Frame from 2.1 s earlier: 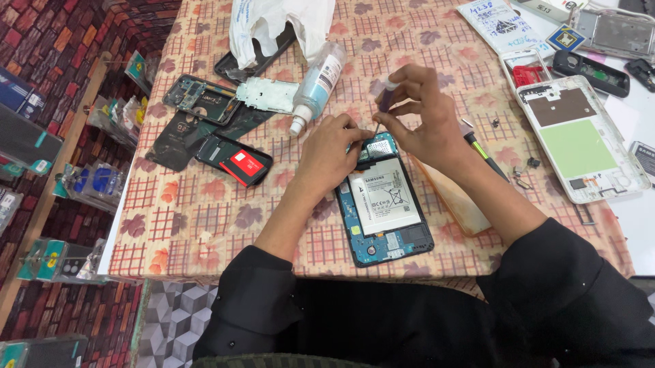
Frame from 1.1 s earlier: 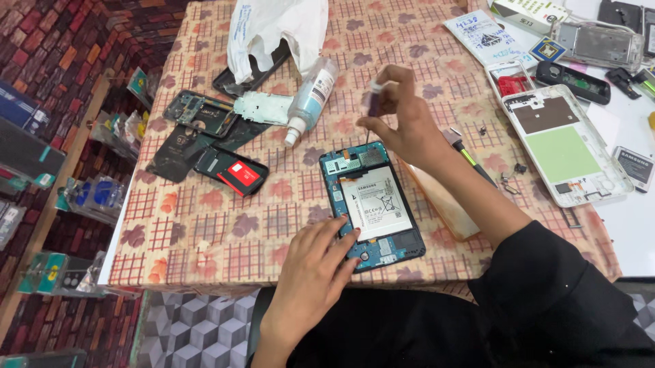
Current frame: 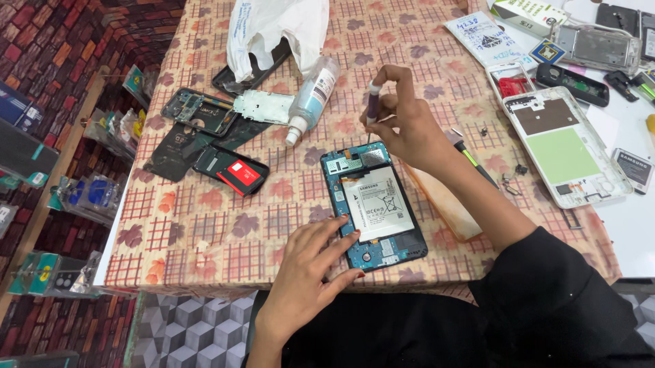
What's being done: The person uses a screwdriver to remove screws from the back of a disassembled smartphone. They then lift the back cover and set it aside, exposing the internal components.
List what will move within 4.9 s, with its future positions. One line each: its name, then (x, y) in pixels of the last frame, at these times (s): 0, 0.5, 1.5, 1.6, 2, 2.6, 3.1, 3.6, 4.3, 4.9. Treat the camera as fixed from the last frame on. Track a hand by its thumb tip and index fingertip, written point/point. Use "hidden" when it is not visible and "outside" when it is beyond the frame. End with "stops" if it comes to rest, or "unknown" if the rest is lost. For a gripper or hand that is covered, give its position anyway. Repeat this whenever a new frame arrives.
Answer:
purple precision screwdriver: (372, 108) (374, 106) (370, 108) (369, 109) (370, 111) (381, 100) (375, 107) (375, 106) (376, 105) (403, 84)
left hand: (358, 275)/(355, 235) (358, 274)/(354, 233) (359, 274)/(355, 232) (359, 274)/(355, 234) (366, 207)/(356, 174) (364, 180)/(359, 159) (364, 180)/(358, 160) (364, 180)/(359, 159) (364, 151)/(360, 145) (368, 146)/(364, 139)
right hand: (366, 123)/(382, 82) (368, 126)/(379, 81) (367, 127)/(372, 82) (366, 131)/(373, 87) (366, 125)/(373, 87) (380, 114)/(390, 73) (371, 123)/(383, 82) (374, 121)/(382, 82) (380, 116)/(387, 81) (404, 93)/(426, 50)

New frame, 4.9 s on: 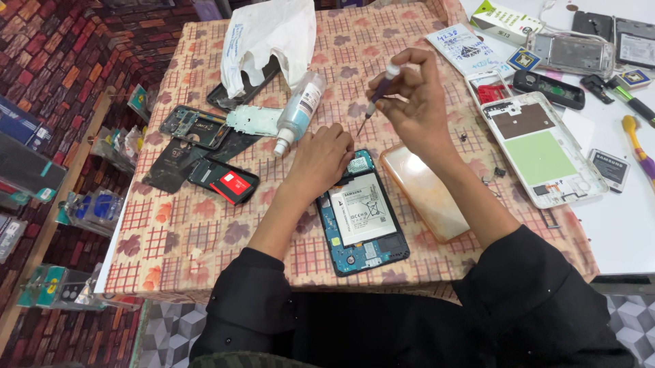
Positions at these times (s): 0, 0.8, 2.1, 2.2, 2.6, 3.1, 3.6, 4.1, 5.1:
purple precision screwdriver: (378, 95) (393, 86) (452, 52) (454, 54) (410, 77) (320, 118) (318, 124) stops
left hand: (351, 154)/(346, 147) (352, 152)/(349, 147) (396, 165)/(397, 154) (409, 172)/(411, 161) (371, 162)/(379, 147) (304, 165)/(304, 161) (307, 170)/(309, 163) stops
right hand: (380, 103)/(396, 63) (393, 93)/(415, 53) (444, 58)/(482, 24) (446, 55)/(486, 25) (402, 80)/(437, 38) (311, 127)/(323, 90) (310, 132)/(320, 97) (311, 132)/(322, 98) (317, 129)/(327, 102)

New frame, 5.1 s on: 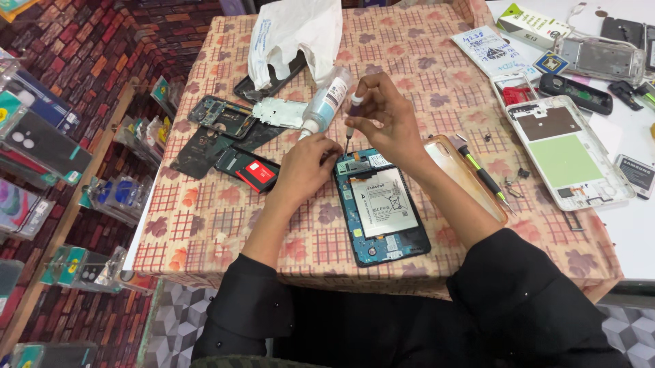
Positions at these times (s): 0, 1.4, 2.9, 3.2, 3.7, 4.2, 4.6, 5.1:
purple precision screwdriver: (352, 119) (346, 122) (463, 45) (473, 47) (355, 102) (338, 114) stops
left hand: (336, 157)/(338, 153) (349, 151)/(343, 145) (394, 152)/(388, 144) (432, 164)/(436, 154) (325, 140)/(334, 133) (326, 155)/(331, 150) stops
right hand: (348, 121)/(361, 94) (340, 126)/(348, 98) (456, 47)/(504, 15) (464, 50)/(512, 13) (345, 109)/(359, 71) (329, 122)/(338, 89) stops

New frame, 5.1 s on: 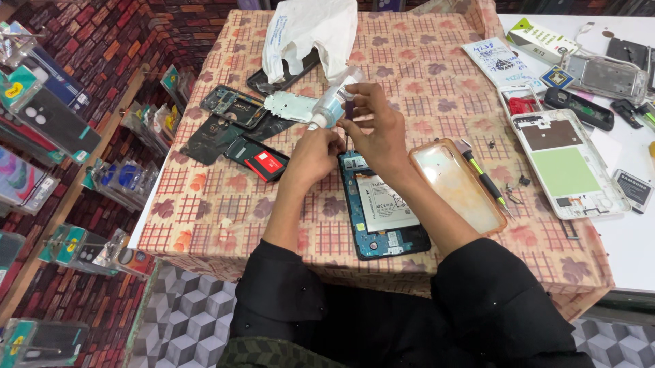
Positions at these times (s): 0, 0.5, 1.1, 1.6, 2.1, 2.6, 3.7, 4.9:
purple precision screwdriver: (348, 111) (352, 116) (352, 114) (349, 114) (348, 118) (360, 107) (513, 43) (387, 136)
left hand: (332, 151)/(339, 149) (330, 154)/(339, 148) (338, 155)/(341, 149) (338, 154)/(338, 150) (347, 151)/(337, 149) (348, 148)/(340, 143) (356, 139)/(352, 136) (352, 203)/(351, 197)
right hand: (341, 120)/(353, 89) (344, 119)/(359, 96) (347, 118)/(358, 94) (340, 123)/(356, 98) (344, 114)/(352, 96) (362, 102)/(369, 78) (512, 37)/(540, 26) (379, 136)/(400, 108)

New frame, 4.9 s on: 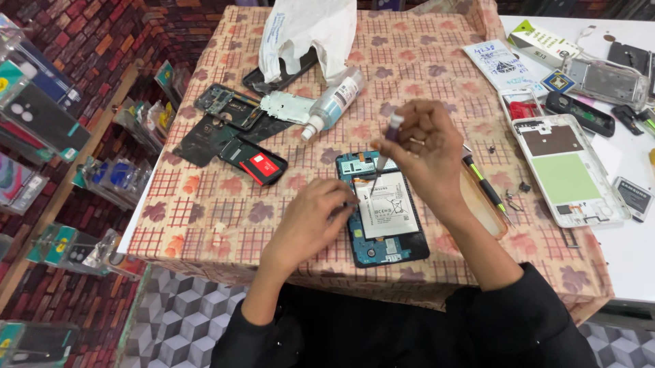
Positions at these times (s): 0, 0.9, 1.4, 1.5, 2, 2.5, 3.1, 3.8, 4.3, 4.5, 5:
purple precision screwdriver: (388, 143) (421, 234) (420, 235) (421, 235) (422, 237) (402, 244) (415, 245) (402, 244) stops
left hand: (350, 210)/(350, 203) (370, 268)/(368, 249) (375, 270)/(373, 251) (375, 269)/(373, 250) (375, 270)/(372, 250) (374, 269)/(372, 249) (373, 270)/(374, 251) (374, 271)/(374, 250) (382, 269)/(380, 251) (383, 265)/(380, 252) (386, 262)/(381, 247)
right hand: (380, 143)/(402, 115) (412, 251)/(445, 212) (412, 250)/(444, 214) (412, 250)/(444, 214) (412, 251)/(446, 218) (401, 262)/(413, 233) (411, 254)/(433, 232) (395, 254)/(415, 230) (409, 250)/(415, 231) (401, 256)/(419, 234) (400, 254)/(414, 231)

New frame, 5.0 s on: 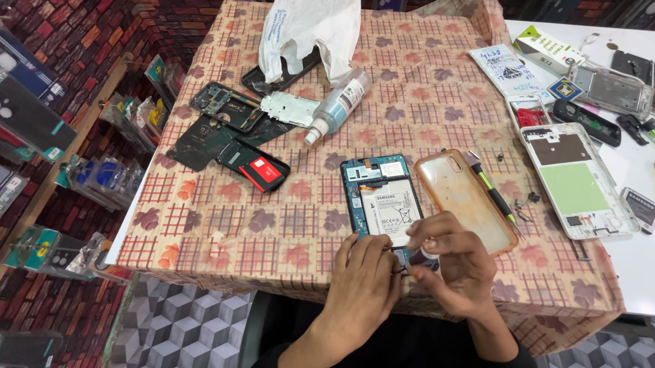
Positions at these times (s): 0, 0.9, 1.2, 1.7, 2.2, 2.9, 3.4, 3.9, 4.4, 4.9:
purple precision screwdriver: (419, 258) (430, 245) (427, 249) (429, 249) (433, 249) (460, 244) (485, 242) (482, 240) (532, 241) (552, 241)
left hand: (398, 275)/(392, 258) (389, 272)/(389, 262) (390, 274)/(387, 261) (389, 273)/(388, 261) (389, 272)/(389, 262) (392, 284)/(399, 260) (385, 278)/(392, 262) (383, 280)/(390, 268) (426, 268)/(442, 251) (459, 229)/(467, 218)
right hand: (415, 269)/(431, 245) (433, 251)/(449, 230) (431, 254)/(447, 235) (434, 255)/(451, 236) (438, 253)/(455, 237) (470, 250)/(492, 228) (500, 241)/(525, 224) (497, 238)/(520, 217) (565, 242)/(592, 236) (581, 247)/(611, 241)

